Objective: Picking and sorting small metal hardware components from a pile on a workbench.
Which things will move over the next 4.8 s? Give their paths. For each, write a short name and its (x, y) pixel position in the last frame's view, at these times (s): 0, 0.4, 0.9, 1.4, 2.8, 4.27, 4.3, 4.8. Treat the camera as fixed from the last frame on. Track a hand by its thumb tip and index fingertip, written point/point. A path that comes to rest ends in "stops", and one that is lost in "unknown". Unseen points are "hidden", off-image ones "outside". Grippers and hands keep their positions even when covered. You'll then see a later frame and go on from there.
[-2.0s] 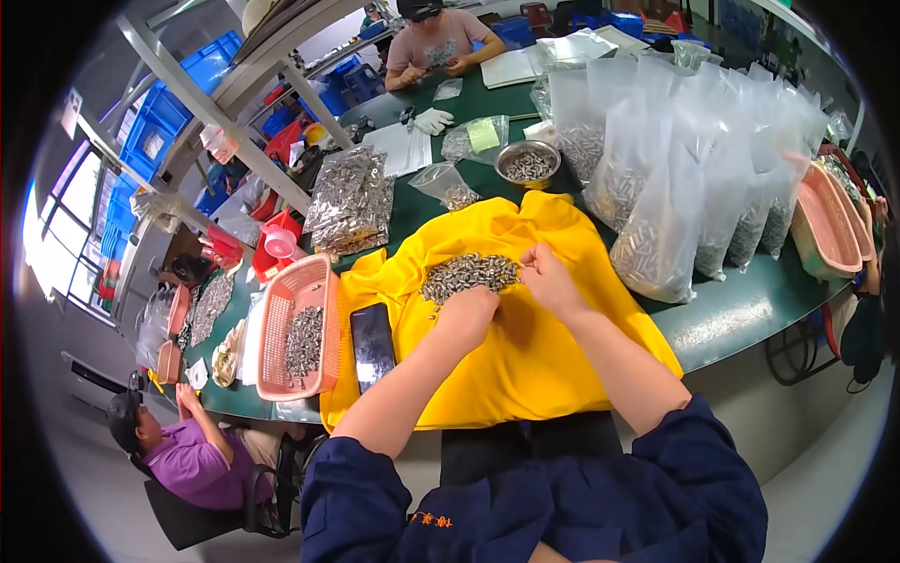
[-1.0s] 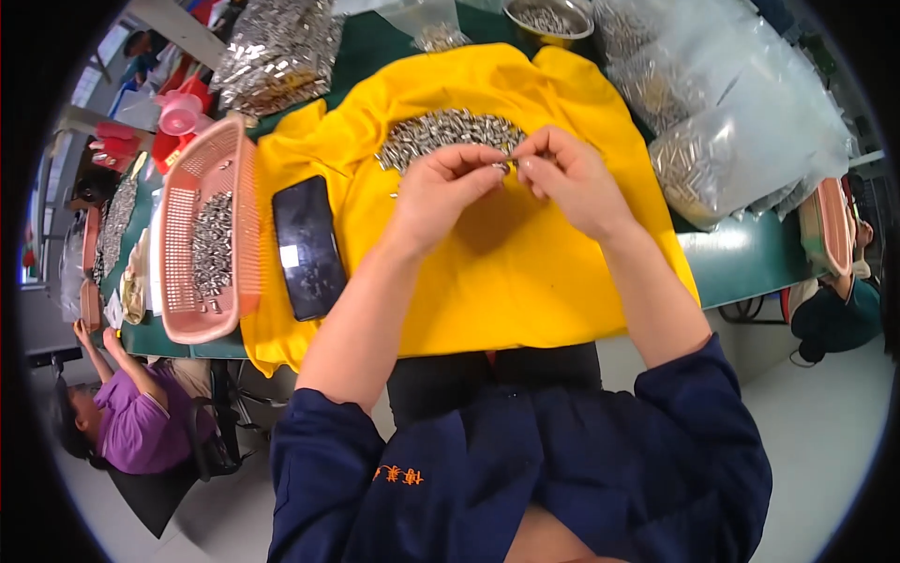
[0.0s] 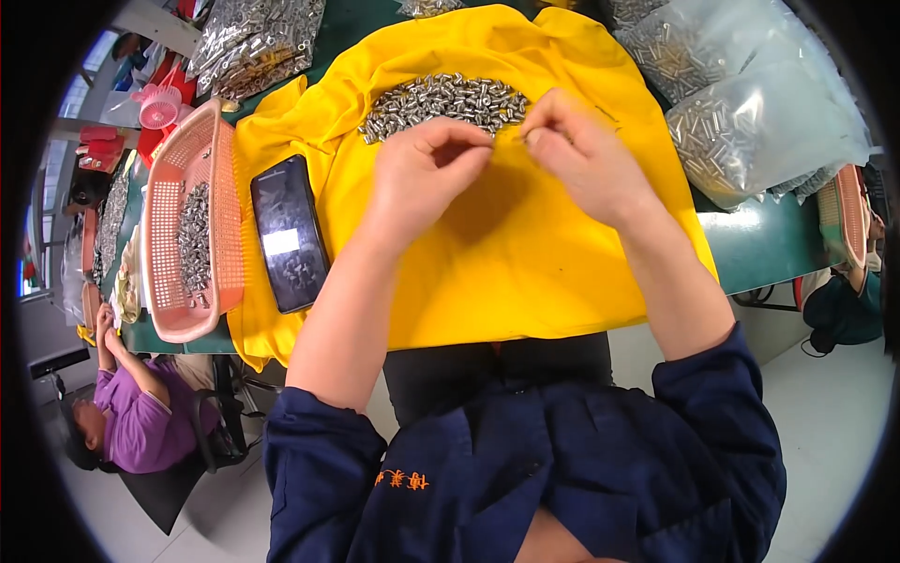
small silver metal sleeve: (491, 142) (492, 141) (500, 146) (508, 146) (530, 245) stops
left hand: (481, 150)/(486, 139) (477, 144)/(487, 130) (487, 147)/(491, 136) (501, 150)/(503, 143) (488, 150)/(492, 136) (478, 144)/(489, 129) (477, 144)/(487, 129) (484, 150)/(494, 136)

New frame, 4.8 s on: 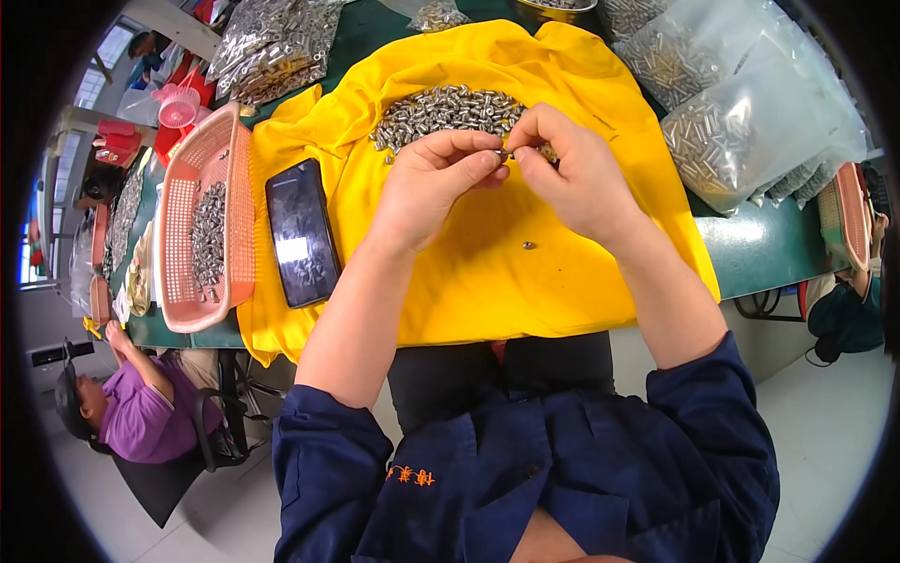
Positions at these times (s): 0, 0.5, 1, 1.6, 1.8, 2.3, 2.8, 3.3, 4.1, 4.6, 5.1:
thin metal gauge pin: (510, 155) (508, 158) (528, 140) (556, 116) (553, 116) (541, 128) hidden hidden hidden hidden hidden
small silver metal sleeve: (502, 155) (502, 156) (490, 161) (524, 106) (531, 115) (528, 129) hidden hidden hidden hidden hidden
left hand: (486, 156)/(496, 142) (489, 159)/(497, 145) (480, 161)/(484, 153) (508, 106)/(514, 90) (518, 118)/(526, 101) (516, 126)/(520, 113) (488, 112)/(486, 104) (479, 35)/(477, 30) outside outside (378, 101)/(385, 80)
right hand: (523, 151)/(521, 147) (519, 154)/(520, 149) (514, 167)/(511, 157) (570, 111)/(571, 101) (566, 117)/(566, 111) (555, 130)/(556, 121) (571, 123)/(570, 112) (507, 177)/(507, 160) (501, 184)/(502, 172) (501, 185)/(501, 174) (527, 160)/(518, 141)

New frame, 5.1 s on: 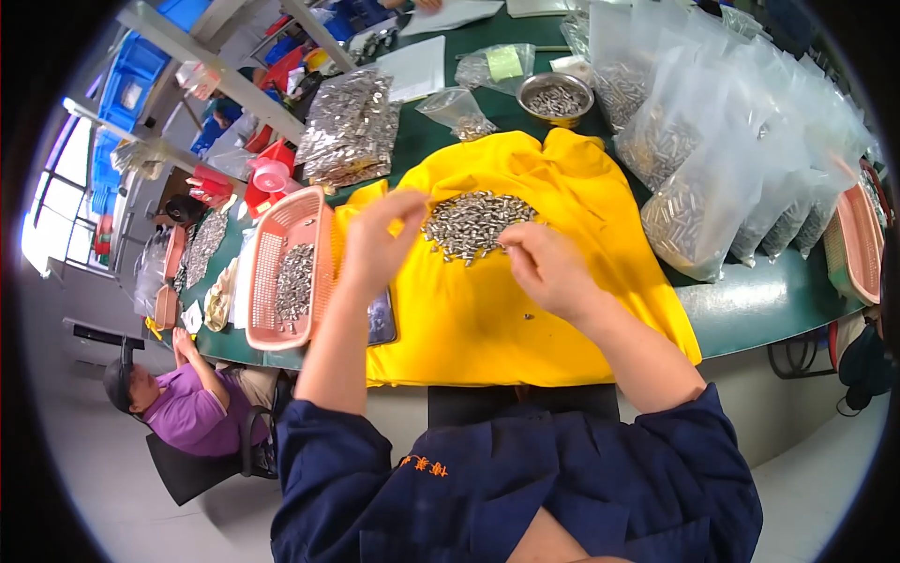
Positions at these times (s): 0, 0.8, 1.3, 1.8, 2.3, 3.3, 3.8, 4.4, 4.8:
thin metal gauge pin: hidden hidden hidden hidden (507, 249) (516, 236) (507, 246) (509, 249) (529, 232)
left hand: (423, 211)/(427, 196) (365, 375)/(364, 363) (459, 278)/(458, 268) (468, 264)/(465, 259) (496, 252)/(498, 239) (490, 245)/(494, 234) (486, 246)/(491, 233) (498, 248)/(501, 239) (505, 253)/(507, 244)
right hand: (516, 255)/(507, 244) outside (528, 217)/(518, 205) (507, 237)/(500, 232) (518, 246)/(517, 242) (525, 234)/(523, 232) (516, 243)/(515, 240) (518, 247)/(517, 243) (540, 227)/(538, 227)

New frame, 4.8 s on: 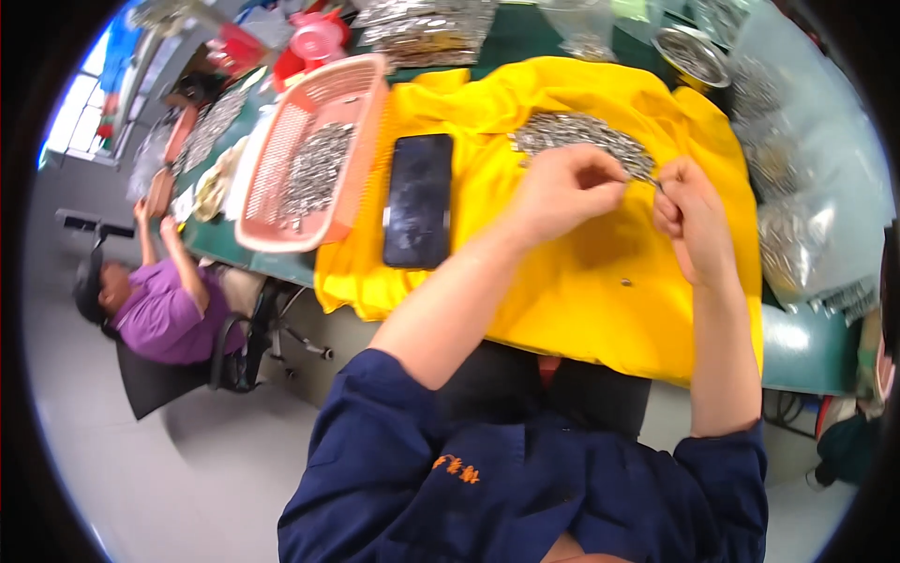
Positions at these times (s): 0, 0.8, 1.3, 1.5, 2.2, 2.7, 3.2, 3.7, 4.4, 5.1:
thin metal gauge pin: (652, 182) hidden hidden hidden hidden (634, 181) (627, 196) (631, 188) (630, 191) (626, 197)
small silver metal sleeve: (629, 180) (616, 276) stops
right hand: (666, 180)/(665, 179) (670, 173)/(665, 171) (657, 177)/(655, 172) (652, 176)/(650, 171) (648, 183)/(644, 178) (642, 188)/(640, 178) (639, 198)/(639, 191) (642, 192)/(640, 185) (640, 194)/(640, 191) (635, 199)/(637, 195)

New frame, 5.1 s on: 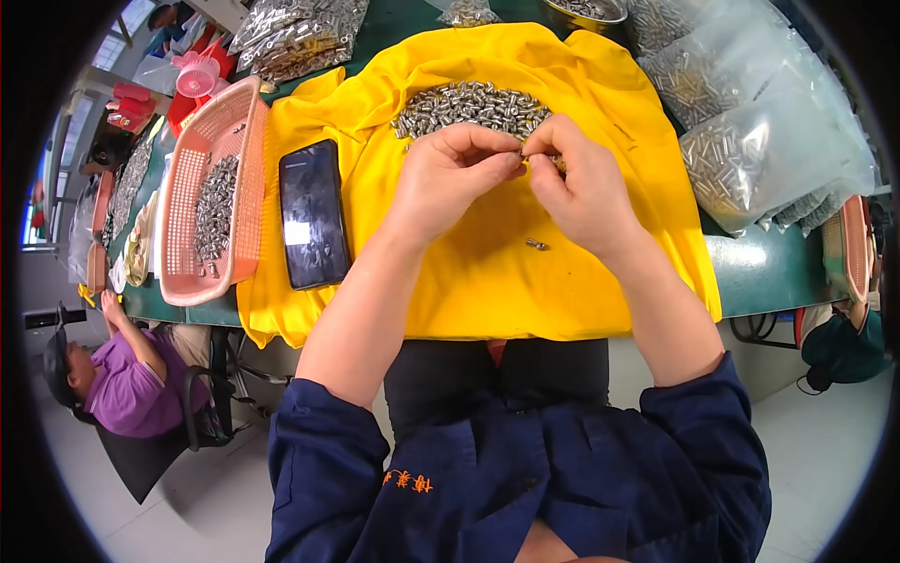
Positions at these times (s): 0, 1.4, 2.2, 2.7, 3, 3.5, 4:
thin metal gauge pin: (526, 159) hidden hidden (532, 147) (528, 153) (528, 156) (556, 135)
small silver metal sleeve: (520, 156) (555, 242) stops
small silver metal sleeve: hidden hidden hidden (519, 144) (520, 151) (522, 155) (492, 143)
left hand: (511, 156)/(513, 146) (494, 162)/(488, 161) (499, 147)/(500, 139) (505, 149)/(514, 135) (508, 157)/(516, 144) (512, 162)/(517, 149) (491, 149)/(494, 135)
right hand: (537, 159)/(539, 154) (544, 151)/(540, 147) (542, 144)/(534, 139) (541, 151)/(538, 148) (541, 155)/(538, 150) (541, 158)/(541, 149) (562, 145)/(561, 136)

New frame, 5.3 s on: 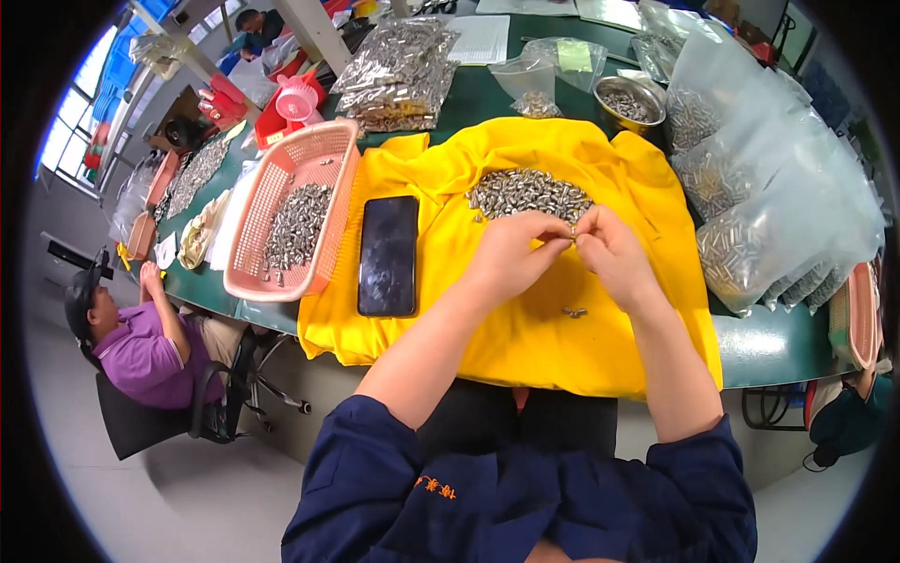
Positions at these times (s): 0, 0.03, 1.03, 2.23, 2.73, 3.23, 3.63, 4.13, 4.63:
thin metal gauge pin: (574, 239) (573, 237) (630, 190) hidden hidden (583, 217) (577, 226) (573, 228) (582, 213)
left hand: (559, 243)/(562, 231) (558, 239)/(559, 228) (518, 180)/(521, 168) (586, 216)/(591, 215) (578, 209)/(581, 200) (559, 218)/(565, 208) (561, 231)/(568, 220) (562, 234)/(566, 226) (551, 220)/(552, 211)
right hand: (582, 238)/(583, 235) (582, 236)/(583, 234) (628, 202)/(633, 197) (640, 205)/(640, 198) (658, 196)/(655, 184) (594, 216)/(594, 212) (589, 225)/(590, 221) (585, 230)/(587, 225) (598, 214)/(601, 209)

